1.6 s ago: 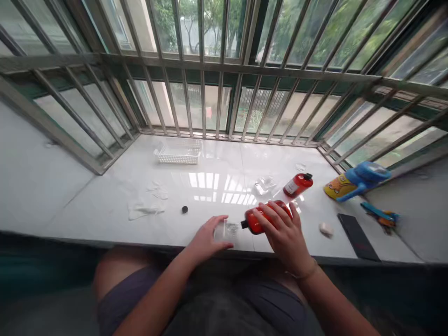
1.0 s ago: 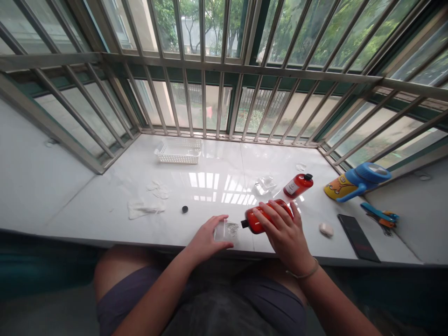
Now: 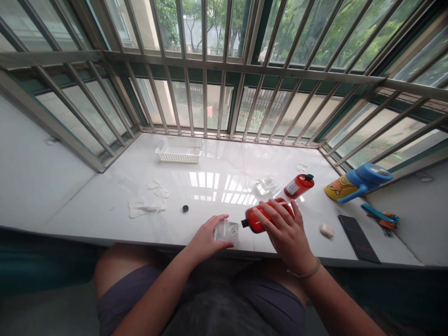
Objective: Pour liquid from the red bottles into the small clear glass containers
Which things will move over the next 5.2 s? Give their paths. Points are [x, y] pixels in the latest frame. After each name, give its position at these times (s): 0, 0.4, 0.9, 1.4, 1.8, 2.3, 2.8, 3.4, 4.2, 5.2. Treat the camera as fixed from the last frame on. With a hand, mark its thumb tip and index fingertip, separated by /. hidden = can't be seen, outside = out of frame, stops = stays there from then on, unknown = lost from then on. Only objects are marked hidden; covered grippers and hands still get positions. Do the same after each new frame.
red bottle: [265, 216] [265, 216] [265, 215] [264, 214] [263, 214] [262, 212] [261, 213] [259, 213] stops
right hand: [267, 221]/[254, 211] [267, 221]/[253, 211] [266, 220]/[252, 211] [265, 219]/[251, 211] [264, 219]/[250, 210] [263, 217]/[248, 210] [262, 217]/[247, 211] [259, 217]/[245, 212] [257, 219]/[242, 214] [255, 218]/[240, 215]

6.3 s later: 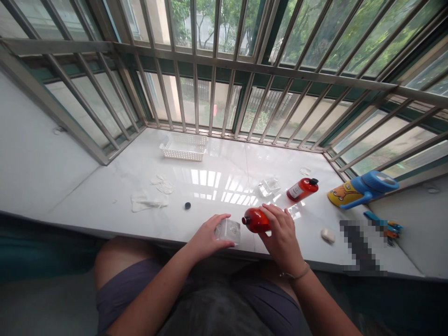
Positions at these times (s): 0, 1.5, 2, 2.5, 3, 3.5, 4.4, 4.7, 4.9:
red bottle: [259, 220] [256, 223] [256, 223] [253, 221] [255, 221] [255, 221] [254, 223] [258, 223] [271, 223]
small black bottle cap: [188, 205] [190, 205] [255, 244] [261, 217] [262, 217] [261, 217] [260, 218] [265, 217] [281, 216]
left hand: [234, 245]/[232, 217] [191, 206]/[192, 203] [255, 239]/[255, 242] [253, 234]/[253, 208] [259, 234]/[259, 207] [259, 233]/[260, 207] [257, 231]/[258, 207] [241, 230]/[242, 202] [168, 196]/[174, 193]
right hand: [261, 224]/[260, 209] [267, 242]/[279, 224] [254, 249]/[254, 238] [261, 221]/[256, 212] [270, 226]/[270, 223] [275, 225]/[276, 224] [262, 222]/[270, 215] [262, 220]/[260, 212] [277, 220]/[277, 211]

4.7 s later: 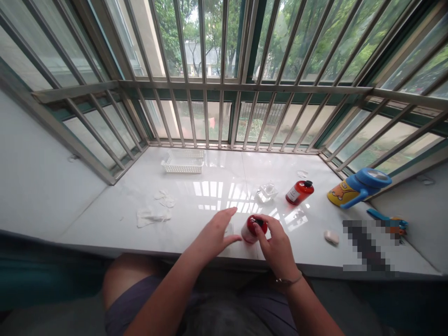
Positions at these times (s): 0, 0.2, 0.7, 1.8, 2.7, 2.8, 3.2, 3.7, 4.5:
red bottle: [254, 229] [268, 227] [279, 224] stops
small black bottle cap: [259, 222] [275, 220] [287, 216] stops
white pump top: [157, 217] [157, 218] [158, 218] [222, 227] [230, 229] stops
left hand: [239, 237]/[238, 209] [170, 210]/[175, 206] [156, 219]/[159, 215] [227, 235]/[226, 224] [234, 241]/[229, 222] [233, 242]/[229, 222] [234, 243]/[229, 222] stops
right hand: [257, 225]/[255, 218] [272, 224]/[272, 215] [284, 219]/[285, 211] [285, 218]/[284, 210] [235, 236]/[236, 222] [236, 237]/[238, 225] [237, 241]/[239, 224] [238, 245]/[242, 226] [238, 246]/[242, 229]

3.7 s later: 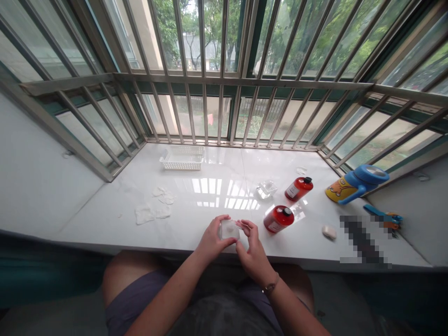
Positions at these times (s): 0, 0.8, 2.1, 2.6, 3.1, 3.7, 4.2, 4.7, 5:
red bottle: [279, 219] [279, 219] [278, 217] [298, 209] [304, 193] [312, 184] [307, 177] [271, 174] [261, 177]
red bottle: [298, 189] [298, 189] [298, 189] [298, 189] [298, 189] [298, 189] [293, 173] [258, 173] [232, 175]
small black bottle cap: [308, 180] [308, 180] [308, 180] [308, 180] [308, 180] [308, 180] [299, 164] [259, 164] [234, 166]
square clear glass container: [229, 231] [229, 231] [237, 223] [265, 216] stops
square clear glass container: [265, 190] [265, 190] [265, 190] [265, 190] [267, 188] [236, 182] [199, 180] stops
white pump top: [231, 228] [231, 228] [240, 218] [268, 213] stops
white pump top: hidden hidden hidden hidden hidden [236, 179] [198, 177] stops
left hand: [235, 240]/[228, 218] [236, 240]/[228, 218] [244, 231]/[240, 215] [275, 225]/[266, 205] [273, 197]/[264, 181] [238, 188]/[234, 176] [203, 185]/[197, 175] stops
right hand: [238, 241]/[242, 223] [238, 242]/[243, 225] [272, 217]/[278, 205] [296, 202]/[302, 197] [303, 188]/[311, 183] [311, 177]/[318, 173] [304, 170]/[310, 166] [267, 170]/[270, 165] [258, 174]/[260, 169]

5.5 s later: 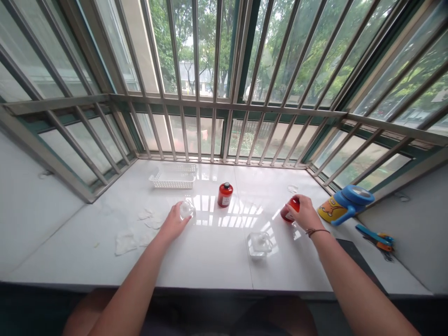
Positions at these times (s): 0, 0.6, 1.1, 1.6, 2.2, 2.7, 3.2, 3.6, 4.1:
red bottle: [225, 195] [225, 195] [225, 195] [225, 196] [233, 253] [231, 251] stops
small black bottle cap: [227, 186] [227, 186] [227, 186] [227, 187] [235, 248] [235, 249] [235, 248] [198, 237] [159, 244]
square clear glass container: [259, 245] [257, 241] [265, 207] [264, 211] stops
square clear glass container: [186, 211] [186, 219] [185, 234] stops
white pump top: [262, 240] [259, 238] [267, 203] stops
white pump top: [186, 207] [185, 215] [185, 229] stops
left hand: [189, 215]/[183, 202] [189, 224]/[184, 209] [186, 241]/[184, 218] [180, 231]/[174, 218] [233, 260]/[238, 237] [237, 265]/[232, 246] [235, 258]/[237, 246] [196, 245]/[198, 236] [151, 249]/[160, 240]
right hand: [287, 204]/[293, 197] [250, 247]/[258, 228] [256, 208]/[275, 195] [220, 192]/[229, 182] [223, 254]/[228, 239] [224, 257]/[231, 242] [224, 254]/[231, 240] [223, 253]/[231, 238] [222, 251]/[231, 237]

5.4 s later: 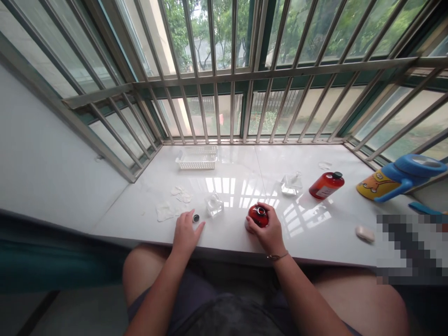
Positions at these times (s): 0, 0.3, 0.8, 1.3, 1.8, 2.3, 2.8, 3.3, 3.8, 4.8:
red bottle: [257, 217] [270, 222] [274, 222] stops
square clear glass container: [214, 206] [215, 206] [225, 211] [226, 212] [227, 212] stops
white pump top: [214, 201] [213, 199] [223, 206] [225, 207] [226, 206] [227, 207] [227, 207] [227, 207] [228, 207] [225, 198]
left hand: [201, 221]/[197, 212] [213, 203]/[210, 194] [225, 207]/[226, 203] [228, 209]/[228, 206] [232, 210]/[228, 203] [233, 211]/[227, 204] [234, 211]/[228, 205] [233, 211]/[226, 205] [234, 212]/[229, 203] [228, 202]/[226, 198]
right hand: [249, 218]/[258, 205] [261, 222]/[270, 210] [266, 220]/[276, 209] stops

